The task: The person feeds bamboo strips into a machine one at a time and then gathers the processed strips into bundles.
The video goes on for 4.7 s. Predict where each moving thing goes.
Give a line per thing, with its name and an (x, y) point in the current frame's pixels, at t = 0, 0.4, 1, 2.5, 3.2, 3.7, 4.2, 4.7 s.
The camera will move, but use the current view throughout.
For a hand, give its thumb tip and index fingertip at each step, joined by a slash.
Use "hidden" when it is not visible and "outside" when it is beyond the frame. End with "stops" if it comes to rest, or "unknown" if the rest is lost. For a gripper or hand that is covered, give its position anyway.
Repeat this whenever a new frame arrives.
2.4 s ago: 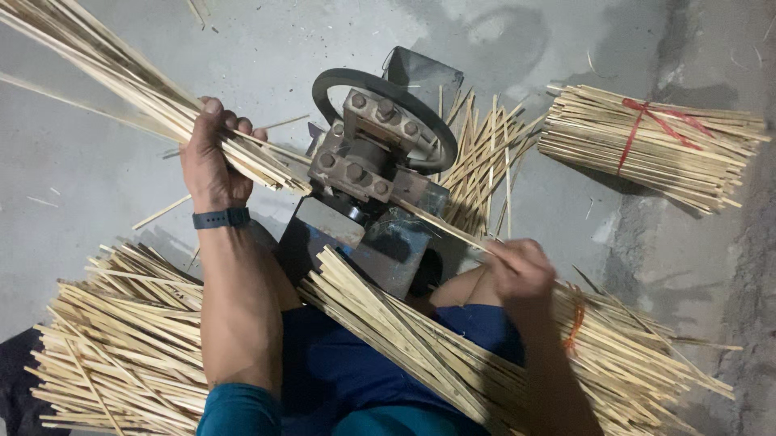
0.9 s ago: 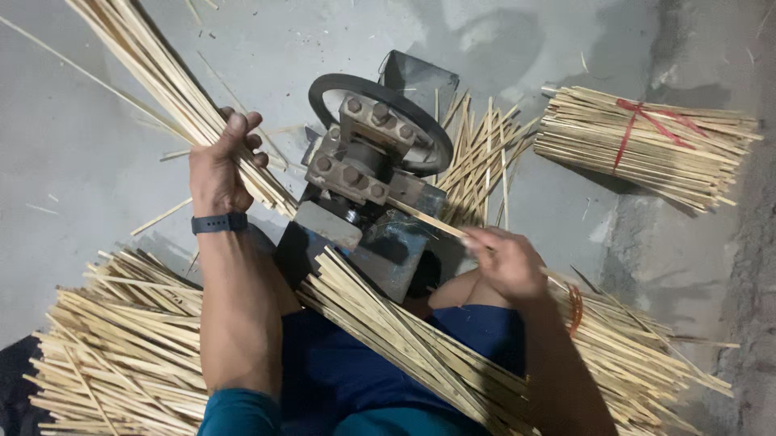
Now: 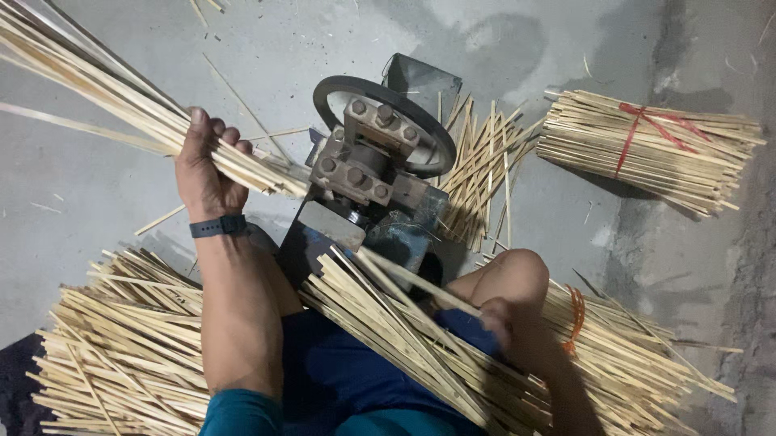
bunch of thin shaved bamboo strips: (121, 103) (166, 88) (179, 84) (191, 82) (526, 143) (506, 194) (491, 165) (491, 165)
bundle of flat bamboo strips: (422, 349) (422, 349) (422, 349) (422, 349) (422, 349) (433, 354) (425, 333) (450, 307)
single bamboo strip: (455, 302) (493, 248) (400, 206) hidden hidden hidden hidden hidden
left hand: (198, 112)/(202, 116) (240, 120)/(234, 112) (248, 122)/(238, 109) (257, 127)/(251, 117) (412, 311)/(406, 266) (435, 374)/(440, 297) (419, 319)/(426, 305) (435, 314)/(453, 279)
right hand: (487, 321)/(487, 325) (535, 274)/(534, 274) (459, 279)/(464, 268) (446, 316)/(449, 300) (452, 331)/(470, 255) (469, 208)/(475, 213) (441, 332)/(440, 267) (471, 313)/(474, 291)

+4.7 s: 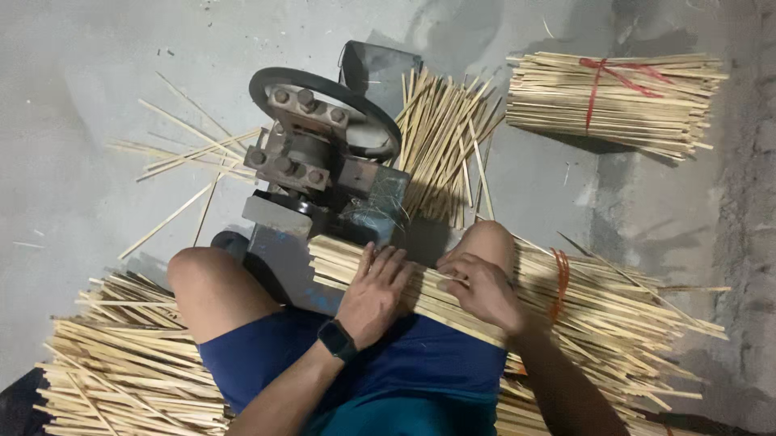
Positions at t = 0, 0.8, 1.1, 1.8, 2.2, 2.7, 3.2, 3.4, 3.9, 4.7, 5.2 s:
bunch of thin shaved bamboo strips: hidden hidden hidden hidden (95, 122) (150, 126) (138, 135) (135, 138) (143, 134) (116, 142) (124, 142)
single bamboo strip: hidden hidden hidden hidden hidden (447, 227) (449, 227) (440, 227) (242, 163) hidden hidden
left hand: (398, 298)/(410, 261) (169, 141)/(174, 146) (183, 134)/(187, 140) (185, 124)/(193, 123) (159, 126)/(177, 118) (150, 133)/(166, 118) (149, 131)/(175, 130) (179, 129)/(185, 132) (170, 124)/(188, 132) (127, 130)/(161, 128) (142, 127)/(170, 132)
right hand: (438, 293)/(441, 272) (452, 277)/(449, 267) (468, 276)/(464, 266) (450, 237)/(448, 228) (462, 269)/(461, 268) (492, 248)/(493, 241) (475, 242)/(469, 231) (464, 242)/(460, 228) (433, 253)/(438, 251) (466, 233)/(462, 223) (446, 229)/(444, 228)

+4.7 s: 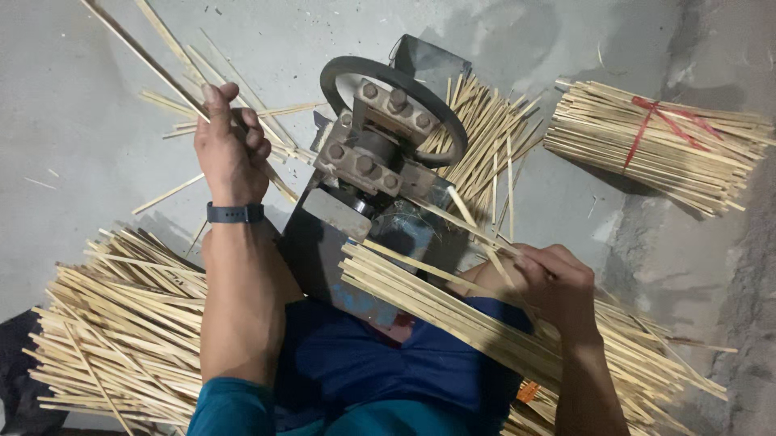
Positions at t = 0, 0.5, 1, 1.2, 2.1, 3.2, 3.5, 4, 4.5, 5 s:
bunch of thin shaved bamboo strips: (188, 97) (197, 99) (216, 90) (184, 90) (217, 90) (213, 86) (179, 80) (200, 86) (211, 83) (212, 85)
single bamboo strip: (491, 254) (487, 267) (465, 275) (493, 246) hidden hidden hidden hidden hidden hidden
single bamboo strip: hidden hidden hidden hidden hidden hidden (469, 275) (477, 238) (466, 237) (306, 141)
left hand: (204, 87)/(232, 91) (221, 88)/(242, 97) (249, 92)/(266, 100) (204, 90)/(231, 94) (240, 87)/(262, 100) (243, 85)/(264, 98) (213, 86)/(241, 96) (231, 84)/(245, 96) (255, 89)/(253, 97) (252, 91)/(262, 108)
right hand: (521, 257)/(519, 246) (500, 249)/(497, 247) (488, 285)/(486, 281) (510, 268)/(509, 257) (480, 282)/(477, 280) (467, 300)/(463, 290) (504, 286)/(499, 282) (505, 253)/(505, 255) (501, 257)/(499, 256) (482, 268)/(485, 257)

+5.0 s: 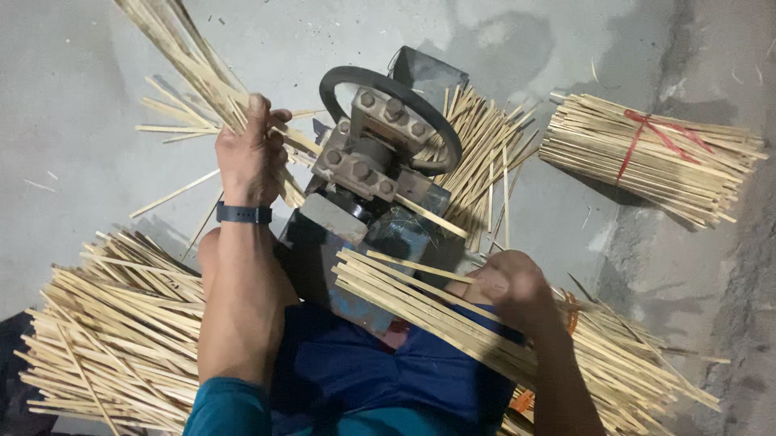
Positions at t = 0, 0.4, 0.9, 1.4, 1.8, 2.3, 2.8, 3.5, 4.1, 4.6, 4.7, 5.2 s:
bunch of thin shaved bamboo strips: (218, 91) (190, 95) (226, 97) (164, 92) (229, 94) (167, 88) (220, 91) (213, 90) (170, 90) (221, 90) (222, 90) (234, 88)
single bamboo strip: hidden hidden hidden hidden hidden hidden hidden hidden (498, 277) (470, 240) (471, 244) (210, 80)
left hand: (257, 97)/(266, 113) (223, 94)/(247, 105) (266, 97)/(271, 112) (205, 95)/(230, 105) (263, 94)/(267, 110) (210, 90)/(233, 103) (270, 98)/(275, 104) (260, 99)/(255, 101) (220, 90)/(233, 102) (274, 107)/(262, 99) (276, 108)/(264, 99) (273, 100)/(273, 102)
right hand: (481, 272)/(485, 261) (525, 275)/(528, 272) (470, 284)/(470, 276) (501, 269)/(508, 263) (468, 295)/(475, 279) (517, 281)/(523, 273) (474, 290)/(480, 279) (465, 263)/(470, 244) (517, 291)/(513, 292) (489, 245)/(486, 242) (484, 249)/(482, 247) (468, 304)/(467, 298)

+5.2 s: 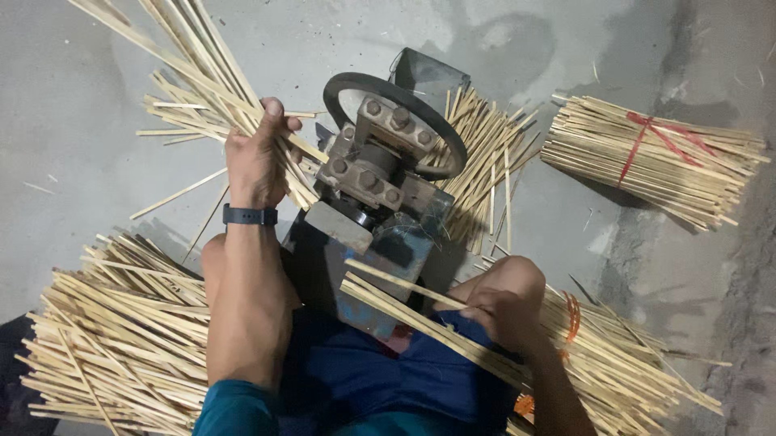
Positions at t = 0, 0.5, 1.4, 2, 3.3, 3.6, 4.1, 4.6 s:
bunch of thin shaved bamboo strips: (230, 91) (195, 95) (212, 92) (147, 97) (222, 94) (157, 87) (217, 89) (215, 94)
left hand: (270, 102)/(271, 104) (239, 99)/(246, 114) (263, 108)/(257, 103) (204, 96)/(216, 104) (267, 107)/(267, 109) (223, 97)/(231, 113) (271, 108)/(255, 102) (261, 102)/(258, 99)
right hand: (469, 306)/(467, 300) (502, 263)/(500, 257) (460, 277)/(460, 263) (468, 308)/(464, 298) (483, 290)/(484, 285) (509, 272)/(508, 260) (464, 250)/(461, 240) (458, 325)/(454, 325)

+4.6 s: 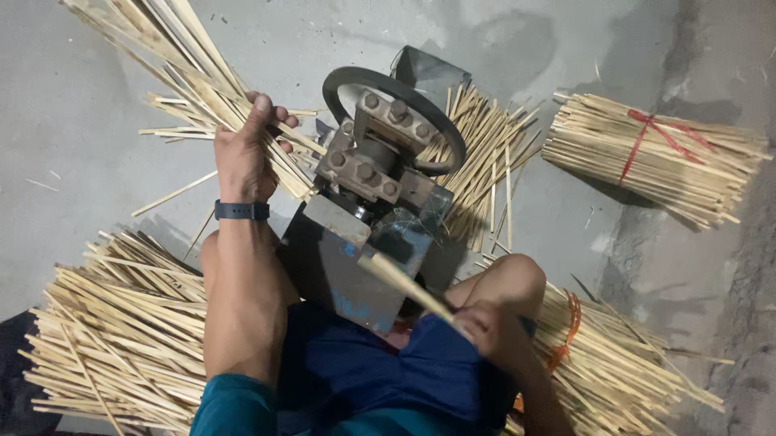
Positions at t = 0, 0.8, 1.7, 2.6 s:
bunch of thin shaved bamboo strips: (218, 91) (189, 84) (193, 92) (203, 92)
left hand: (263, 99)/(261, 96) (250, 102)/(241, 96) (238, 99)/(243, 102) (254, 102)/(247, 97)
right hand: (459, 323)/(455, 322) (509, 263)/(511, 259) (512, 282)/(513, 280) (466, 299)/(470, 284)

